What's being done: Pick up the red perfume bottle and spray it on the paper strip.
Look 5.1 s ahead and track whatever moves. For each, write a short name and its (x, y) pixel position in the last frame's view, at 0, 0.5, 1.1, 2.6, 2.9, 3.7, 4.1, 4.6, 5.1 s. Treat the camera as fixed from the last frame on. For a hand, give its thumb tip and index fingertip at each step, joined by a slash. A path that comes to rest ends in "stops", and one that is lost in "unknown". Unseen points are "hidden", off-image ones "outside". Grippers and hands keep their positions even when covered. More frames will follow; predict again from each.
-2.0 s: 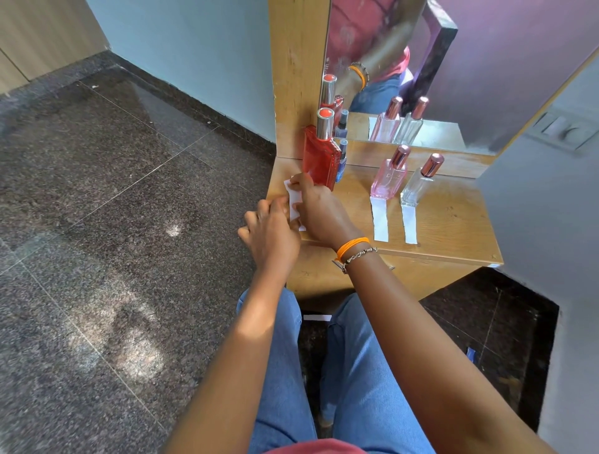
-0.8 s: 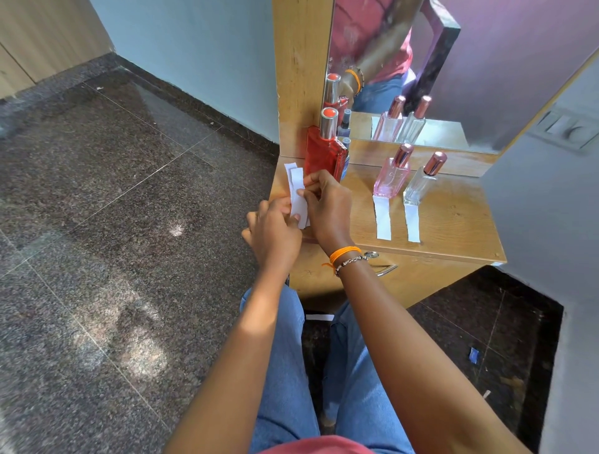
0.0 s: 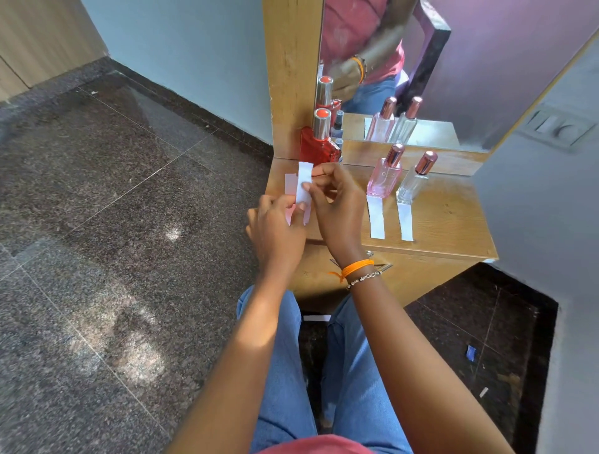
red perfume bottle: (319, 151) (319, 151) (319, 151) (340, 190) (354, 207) (362, 216) (317, 210) (316, 206) (418, 237)
silver cap with red top: (322, 123) (322, 123) (322, 123) (364, 154) (384, 180) (394, 189) (360, 175) (338, 200) (338, 200)
white paper strip: (304, 190) (367, 223) (430, 228) (431, 232) (431, 232) (431, 232) (431, 232) (431, 232) (430, 238)
left hand: (301, 203)/(298, 200) (352, 201)/(346, 217) (397, 224)/(397, 225) (367, 211)/(327, 157) (375, 236)/(354, 170) (380, 249)/(372, 189) (347, 224)/(327, 185) (347, 217)/(329, 183) (450, 276)/(406, 188)
right hand: (310, 185)/(314, 176) (363, 224)/(368, 215) (428, 228)/(431, 227) (345, 166)/(368, 149) (388, 114)/(398, 136) (390, 126)/(401, 148) (351, 183)/(358, 161) (337, 198)/(345, 173) (418, 234)/(414, 192)

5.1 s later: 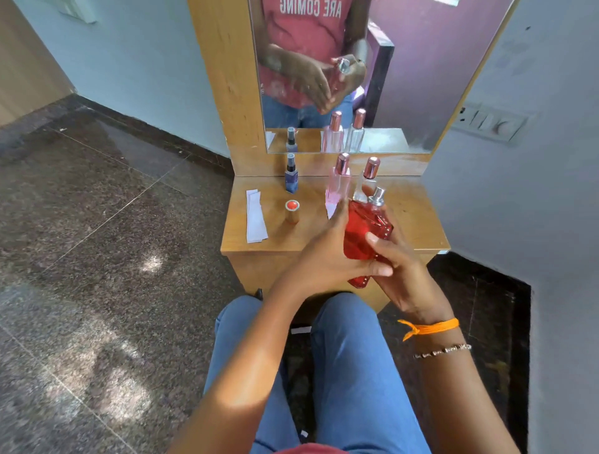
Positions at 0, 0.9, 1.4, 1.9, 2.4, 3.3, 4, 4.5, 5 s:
red perfume bottle: (367, 236) (423, 250) (436, 255) (434, 260) (419, 254) (412, 244) (421, 247) (430, 247) (411, 248)
white paper strip: (381, 236) (386, 244) (389, 256) (386, 231) (368, 227) (373, 233) (388, 235) (390, 221) (390, 221)
left hand: (394, 269)/(353, 192) (382, 235)/(381, 219) (384, 233)/(398, 208) (391, 235)/(388, 225) (371, 218)/(376, 207) (378, 229)/(366, 208) (383, 228)/(382, 211) (391, 233)/(388, 212) (341, 216)/(352, 191)
right hand: (362, 233)/(356, 195) (411, 235)/(422, 213) (430, 238)/(449, 199) (444, 234)/(438, 199) (398, 240)/(429, 196) (394, 243)/(409, 198) (397, 236)/(420, 202) (407, 237)/(432, 200) (389, 241)/(411, 200)

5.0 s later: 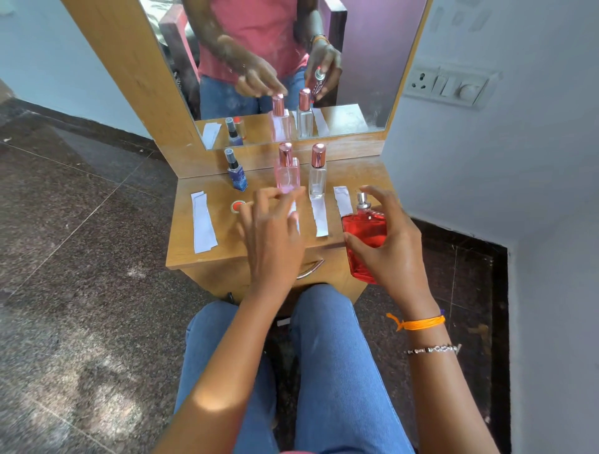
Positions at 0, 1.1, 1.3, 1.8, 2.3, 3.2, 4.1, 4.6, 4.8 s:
red perfume bottle: (365, 242) (291, 273) (294, 269) (301, 243) (299, 233) (305, 231) (338, 241) (363, 178) (351, 167)
silver cap with red top: (239, 209) (274, 225) (283, 212) (315, 188) (307, 183) (313, 182) (354, 193) (389, 141) (371, 131)
left hand: (291, 213)/(299, 185) (274, 215)/(279, 202) (276, 215)/(279, 189) (307, 254)/(300, 230) (301, 247)/(295, 219) (302, 241)/(298, 215) (332, 251)/(330, 229) (306, 230)/(313, 220) (300, 230)/(310, 222)
right hand: (343, 235)/(361, 189) (267, 271)/(271, 204) (270, 258)/(286, 193) (301, 196)/(314, 168) (311, 189)/(289, 164) (303, 181)/(298, 162) (332, 250)/(324, 216) (353, 172)/(384, 167) (342, 159)/(368, 154)

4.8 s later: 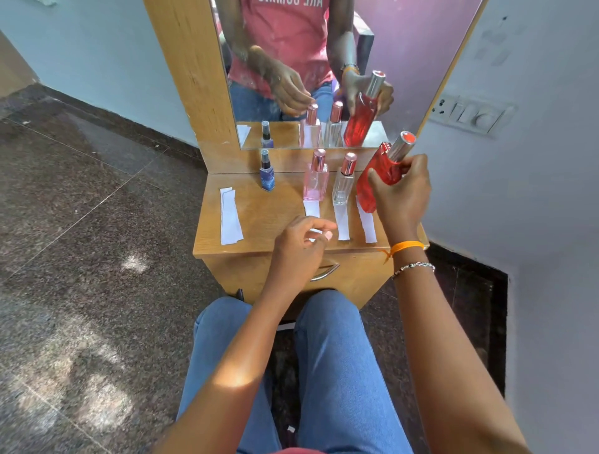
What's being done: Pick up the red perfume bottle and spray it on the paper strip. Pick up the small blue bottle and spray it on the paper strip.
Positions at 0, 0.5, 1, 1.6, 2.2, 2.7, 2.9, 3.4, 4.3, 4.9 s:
silver cap with red top: (402, 146) (385, 142) stops
white paper strip: hidden hidden hidden (229, 215) (229, 215) (229, 215) (229, 215) (229, 215) (222, 206) (258, 224)
left hand: (327, 231)/(337, 224) (324, 233)/(334, 225) (314, 232)/(327, 225) (232, 231)/(221, 212) (232, 231)/(221, 213) (232, 231)/(221, 213) (232, 231)/(221, 212) (232, 230)/(220, 211) (230, 225)/(219, 210) (245, 203)/(243, 207)
right hand: (371, 169)/(396, 167) (360, 166)/(384, 164) (360, 194)/(383, 179) (233, 212)/(232, 187) (228, 196)/(229, 188) (233, 193)/(230, 194) (228, 198)/(228, 195) (231, 196)/(228, 190) (227, 184)/(224, 176) (274, 247)/(277, 233)

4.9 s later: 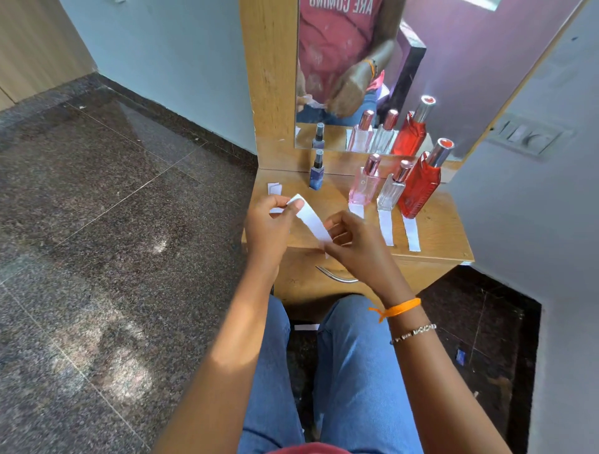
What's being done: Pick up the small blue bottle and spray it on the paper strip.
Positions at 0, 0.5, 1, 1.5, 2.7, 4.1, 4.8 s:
white paper strip: (312, 220) (328, 220) (326, 231) (326, 231) (326, 231) (329, 214) (326, 217)
small blue spray bottle: (316, 174) (316, 174) (316, 174) (304, 188) (289, 202) (368, 216) (362, 225)
small clear plastic cap: (319, 155) (319, 155) (319, 155) (311, 170) (303, 182) (304, 192) (304, 192)
left hand: (299, 199)/(295, 203) (307, 209)/(309, 203) (294, 205)/(306, 195) (308, 198)/(308, 169) (296, 205)/(298, 195) (330, 221)/(326, 203) (324, 222)/(327, 197)
right hand: (321, 244)/(325, 231) (326, 226)/(335, 215) (316, 184)/(332, 155) (303, 187)/(306, 173) (309, 187)/(300, 186) (366, 224)/(367, 195) (358, 221)/(351, 212)

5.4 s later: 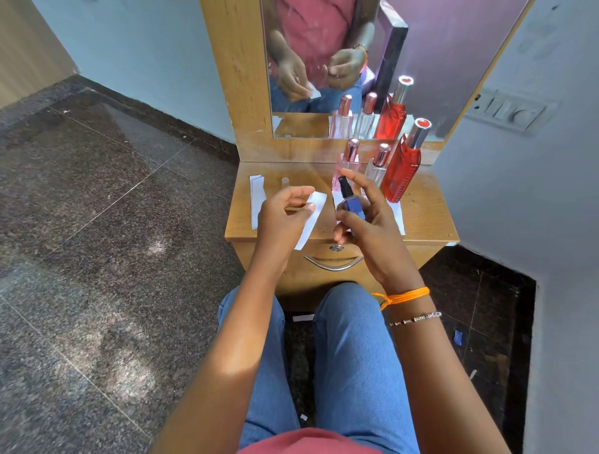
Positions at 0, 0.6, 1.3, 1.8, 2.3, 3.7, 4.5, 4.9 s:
white paper strip: (311, 219) (320, 224) (327, 235) (327, 236) (322, 218) (414, 223) (427, 204) (439, 199)
small blue spray bottle: (352, 203) (353, 212) (352, 223) (353, 224) (362, 214) (449, 215) (442, 200) (412, 222)
small clear plastic cap: (285, 182) (285, 182) (285, 182) (285, 182) (285, 182) (358, 206) (381, 216) (386, 201)
left hand: (311, 205)/(315, 187) (323, 210)/(320, 195) (330, 221)/(328, 209) (331, 223)/(330, 212) (326, 207)/(320, 202) (359, 204)/(359, 205) (384, 211)/(381, 210) (386, 194)/(384, 197)
right hand: (340, 215)/(339, 172) (341, 216)/(343, 184) (340, 227)/(340, 203) (342, 226)/(343, 209) (333, 214)/(350, 197) (416, 217)/(429, 209) (419, 200)/(436, 195) (396, 216)/(404, 201)

